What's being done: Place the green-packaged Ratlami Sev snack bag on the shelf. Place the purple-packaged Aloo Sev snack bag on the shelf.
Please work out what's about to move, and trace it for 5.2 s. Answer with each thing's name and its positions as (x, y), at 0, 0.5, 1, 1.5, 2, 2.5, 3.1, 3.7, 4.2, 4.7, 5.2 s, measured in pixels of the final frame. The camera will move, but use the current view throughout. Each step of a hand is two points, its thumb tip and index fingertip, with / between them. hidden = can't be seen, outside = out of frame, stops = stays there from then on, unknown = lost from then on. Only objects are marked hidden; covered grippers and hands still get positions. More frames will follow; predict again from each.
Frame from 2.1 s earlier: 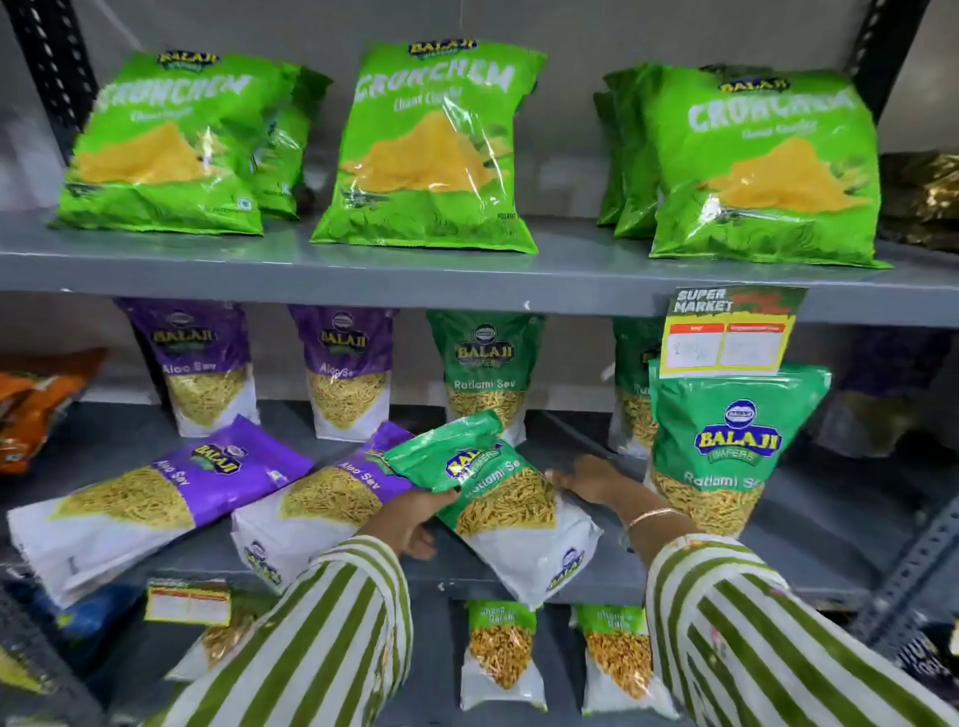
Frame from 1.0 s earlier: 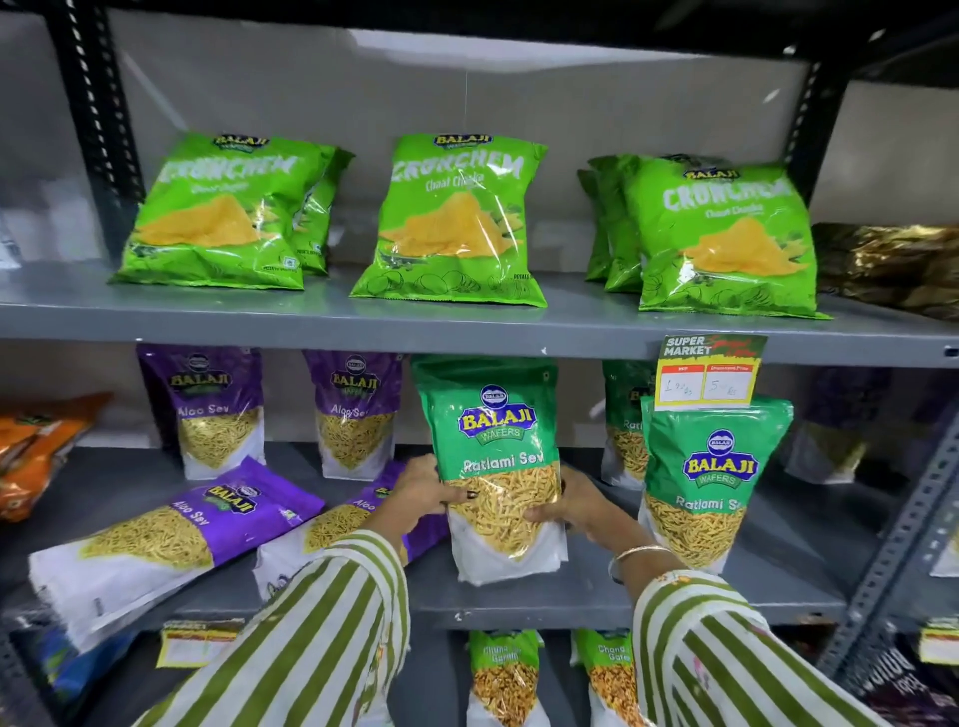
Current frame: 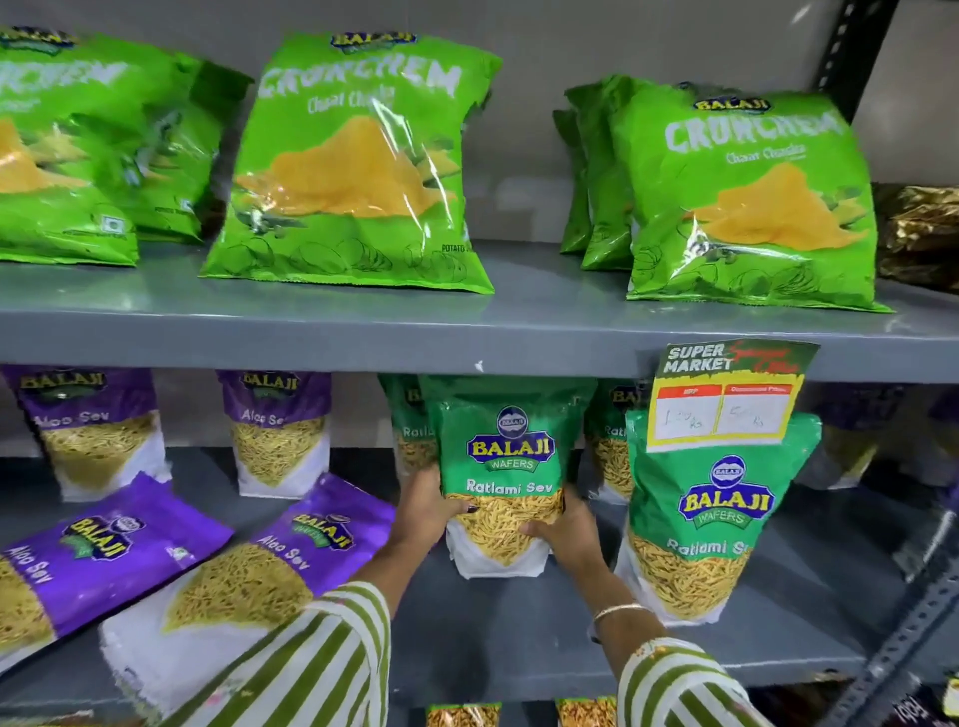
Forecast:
purple Aloo Sev snack bag: (255, 585) (255, 585) (268, 593) (235, 614) (282, 550) (280, 511) (331, 476) (329, 471) (318, 471) stops
purple Aloo Sev snack bag: (67, 577) (67, 577) (67, 577) (67, 577) (67, 577) (67, 577) (67, 577) (67, 577) (52, 595) outside (31, 500)
left hand: (465, 508)/(457, 479) (434, 523)/(412, 480) (181, 570)/(163, 565) (172, 632)/(137, 648) (208, 659)/(212, 627) (225, 621)/(207, 575) (288, 563)/(284, 517) (266, 568)/(245, 495) outside outside outside
right hand: (522, 533)/(546, 496) (519, 546)/(544, 522) (346, 600)/(363, 632) (216, 650)/(222, 662) (278, 657)/(317, 620) (286, 621)/(321, 556) (338, 562)/(381, 494) (344, 572)/(373, 552) (118, 603)/(129, 631) outside outside/(9, 538)

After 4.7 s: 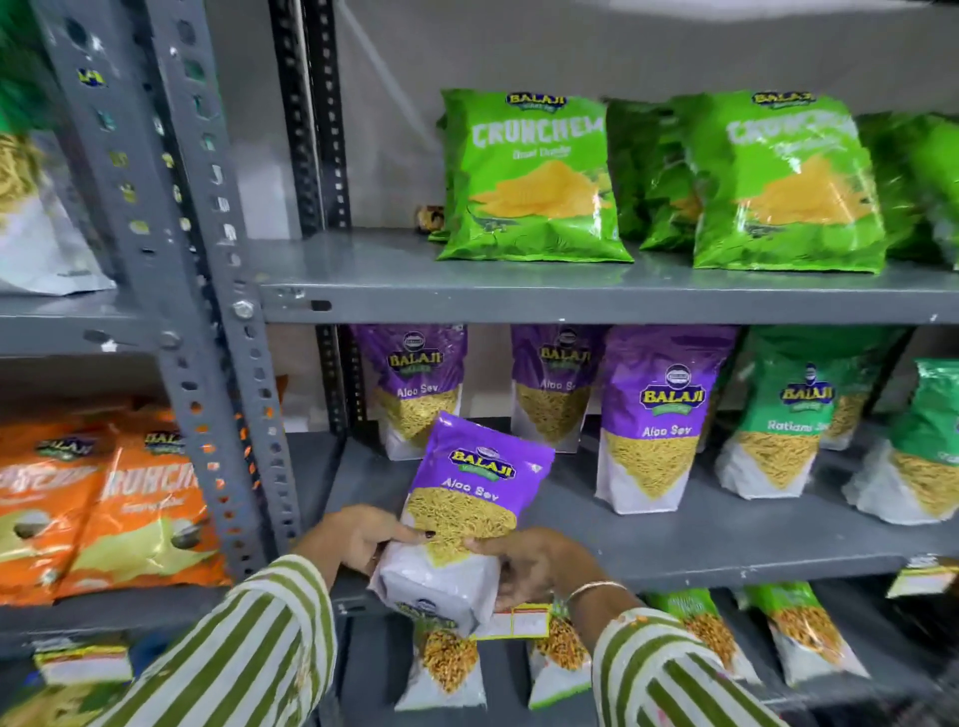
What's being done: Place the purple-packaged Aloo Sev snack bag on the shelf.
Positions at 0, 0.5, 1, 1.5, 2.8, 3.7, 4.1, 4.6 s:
purple Aloo Sev snack bag: (659, 420) (659, 420) (659, 420) (659, 420) (659, 420) (659, 420) (659, 420) (626, 431)
purple Aloo Sev snack bag: (462, 517) (499, 441) (506, 430) (493, 425) (419, 450) stops
left hand: (424, 545)/(428, 549) (477, 508)/(458, 477) (497, 493)/(466, 454) (485, 485)/(457, 463) (403, 554)/(375, 510) (458, 514)/(409, 468) (633, 495)/(588, 456) (622, 510)/(574, 482)
right hand: (461, 549)/(469, 561) (520, 519)/(521, 461) (529, 498)/(538, 438) (506, 495)/(528, 442) (431, 542)/(456, 497) (551, 513)/(606, 479) (674, 497)/(697, 469) (636, 505)/(632, 477)

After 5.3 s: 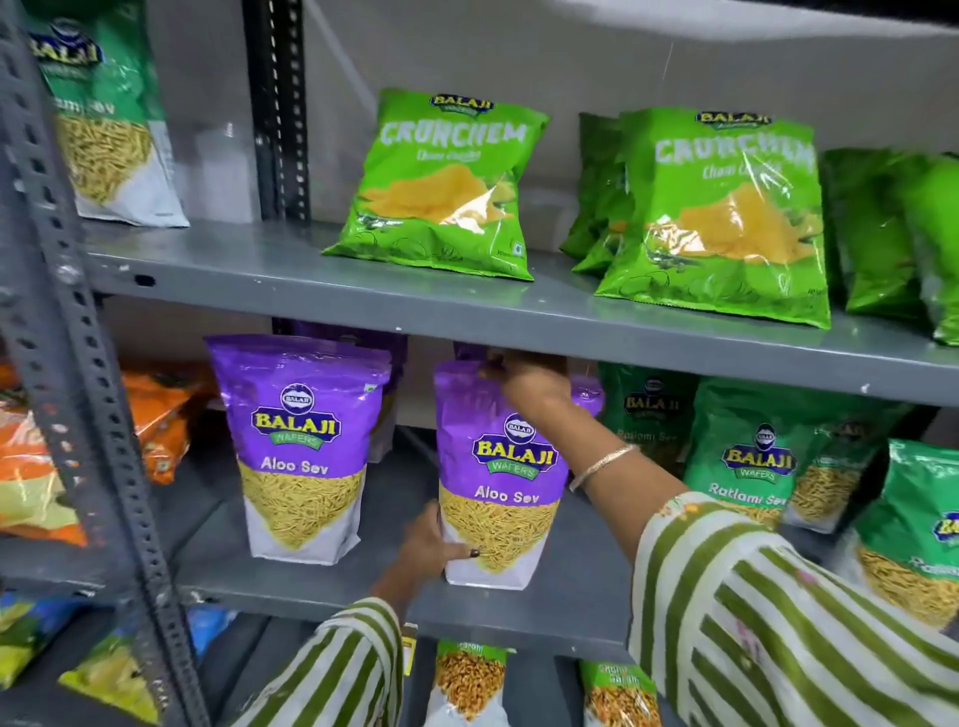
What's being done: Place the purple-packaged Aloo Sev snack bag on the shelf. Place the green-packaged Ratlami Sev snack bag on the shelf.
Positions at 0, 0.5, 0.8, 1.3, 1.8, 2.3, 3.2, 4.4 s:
green Ratlami Sev snack bag: (752, 465) (752, 465) (752, 465) (752, 465) (752, 465) (740, 473) (665, 493) (664, 499)
purple Aloo Sev snack bag: (505, 474) (510, 471) (507, 470) (495, 469) (495, 471) (485, 473) stops
left hand: (487, 557)/(451, 516) (473, 568)/(455, 526) (467, 568)/(450, 525) (455, 566)/(437, 521) (458, 567)/(434, 520) (579, 574)/(557, 503) (663, 588)/(636, 553) (650, 595)/(629, 554)
right hand: (480, 365)/(497, 358) (498, 569)/(530, 524) (505, 567)/(536, 526) (493, 567)/(526, 525) (493, 567)/(527, 522) (682, 551)/(745, 547) (690, 578)/(701, 548) (692, 595)/(702, 555)

